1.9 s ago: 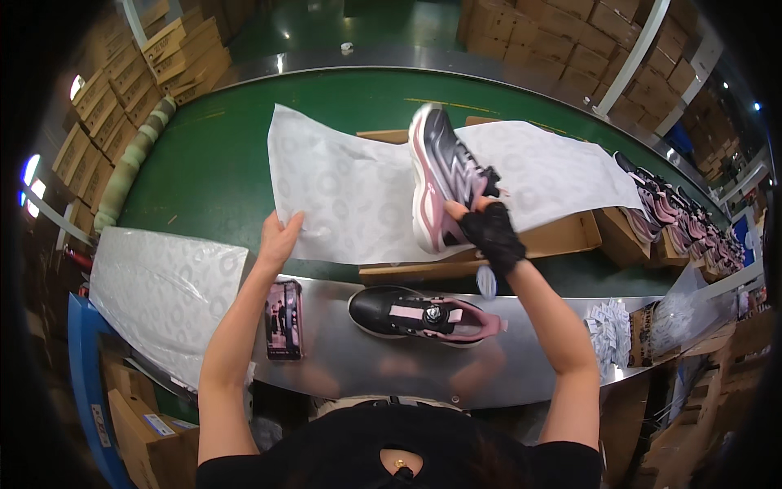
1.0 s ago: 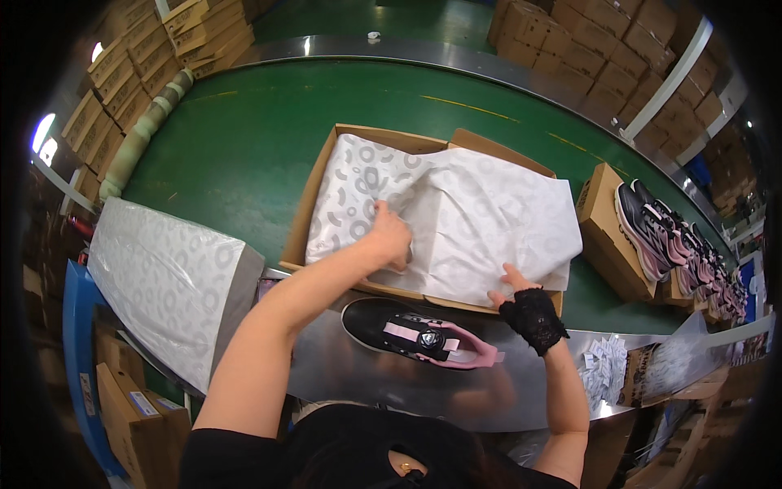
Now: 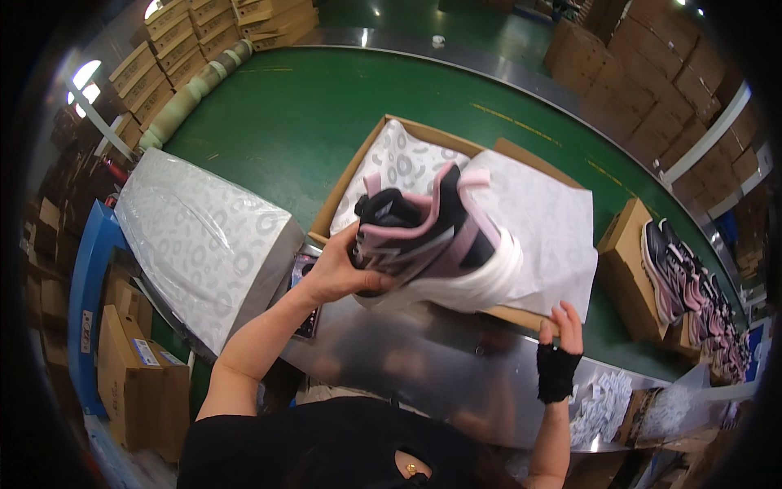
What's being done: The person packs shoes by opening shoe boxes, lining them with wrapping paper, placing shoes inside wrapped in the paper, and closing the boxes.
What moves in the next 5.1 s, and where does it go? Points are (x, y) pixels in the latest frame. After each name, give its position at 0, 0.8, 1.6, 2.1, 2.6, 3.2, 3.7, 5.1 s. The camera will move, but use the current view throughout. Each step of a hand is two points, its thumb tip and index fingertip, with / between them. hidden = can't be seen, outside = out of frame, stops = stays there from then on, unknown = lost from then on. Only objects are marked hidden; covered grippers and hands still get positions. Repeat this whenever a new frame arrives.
brown cardboard shoe box: (452, 226) (514, 213) (452, 194) (404, 213) (120, 250) (93, 384) stops
black and pink sneaker: (434, 244) (471, 212) hidden hidden hidden hidden hidden hidden
left hand: (392, 281)/(388, 231) (453, 217)/(457, 224) (391, 178)/(410, 192) (328, 235)/(363, 236) (94, 335)/(109, 302) (80, 399)/(96, 394) (95, 396)/(110, 397) (318, 376)/(323, 370)
right hand: (547, 325)/(556, 311) (527, 277)/(544, 268) (511, 260)/(490, 224) (579, 267)/(589, 249) (522, 289)/(529, 273) (515, 300)/(520, 290) (516, 305)/(519, 296) (554, 304)/(541, 305)

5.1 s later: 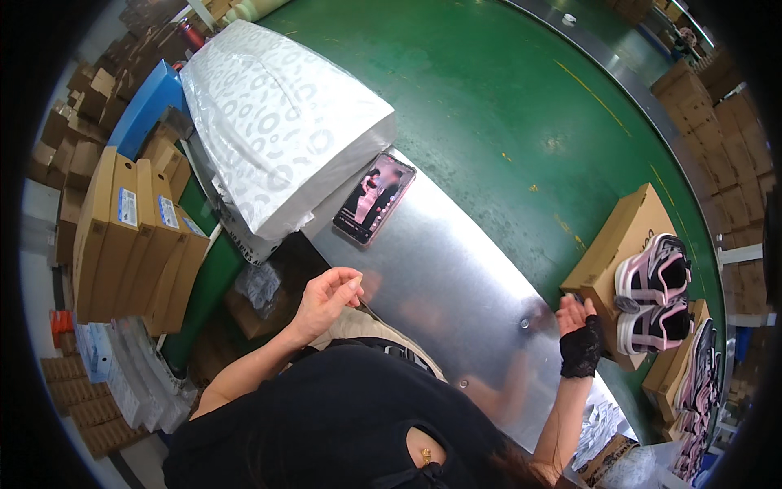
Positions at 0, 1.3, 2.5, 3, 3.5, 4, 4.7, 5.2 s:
brown cardboard shoe box: (621, 269) (621, 269) (635, 259) (612, 258) (612, 258) (606, 253) (624, 264) (624, 264)
black and pink sneaker: (651, 274) (623, 274) (451, 360) stops
black and pink sneaker: (655, 328) (670, 300) (506, 329) stops
white patterned wrapping paper sheet: hidden hidden hidden hidden (283, 119) (279, 126) (633, 146) (570, 216)
small white desiccant packet: hidden hidden hidden hidden (640, 353) (562, 235) stops
left hand: (354, 283)/(360, 279) (366, 264)/(373, 261) (545, 301)/(545, 263) (527, 290)/(531, 264) (287, 128)/(275, 109) (262, 107)/(259, 112) (717, 128)/(685, 122) (561, 225)/(549, 183)
right hand: (598, 302)/(585, 298) (616, 344)/(627, 328) (662, 371)/(671, 358) (570, 404)/(575, 407) (642, 360)/(655, 352) (541, 286)/(547, 265) (589, 266)/(621, 229) (700, 364)/(696, 359)

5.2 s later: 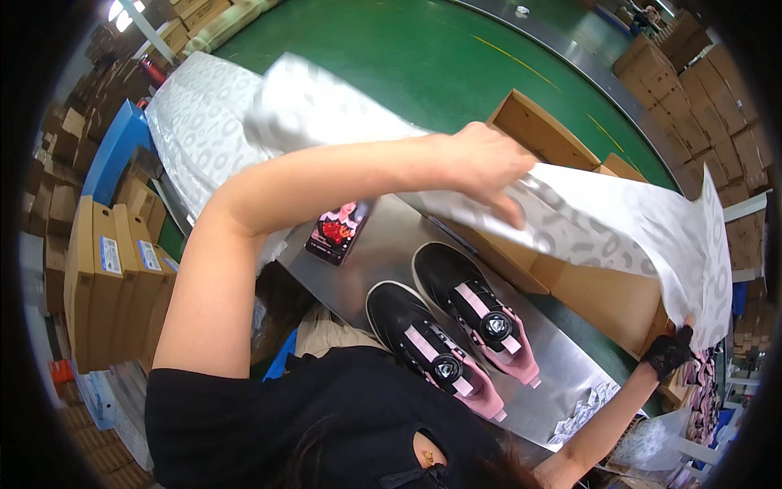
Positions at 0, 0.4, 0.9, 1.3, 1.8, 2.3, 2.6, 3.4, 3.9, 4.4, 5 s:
black and pink sneaker: (434, 351) (434, 351) (434, 351) (434, 351) (430, 340) (583, 204) (475, 221) hidden hidden hidden hidden
black and pink sneaker: (477, 313) (477, 313) (477, 313) (477, 313) (477, 313) (477, 313) (477, 313) (477, 313) (477, 313) (493, 316) (530, 142)
white patterned wrapping paper sheet: (525, 202) (552, 235) (596, 185) (553, 195) (595, 223) (604, 213) (596, 216) (516, 184) stops
left hand: (513, 212)/(497, 176) (477, 210)/(497, 154) (480, 68)/(490, 64) (426, 139)/(413, 109) (462, 168)/(458, 166) (464, 103)/(467, 107) (552, 148)/(550, 154) (517, 329)/(524, 285) outside/(452, 465) (479, 335)/(510, 293) (505, 164)/(489, 124)
right hand: (687, 315)/(682, 312) (684, 345)/(681, 342) (683, 351)/(681, 343) (642, 375)/(640, 367) (463, 389)/(468, 386) (579, 222)/(580, 237) (494, 217)/(496, 206) (560, 270)/(580, 252) (564, 276)/(569, 263) (581, 296)/(586, 287) (584, 331)/(588, 324)

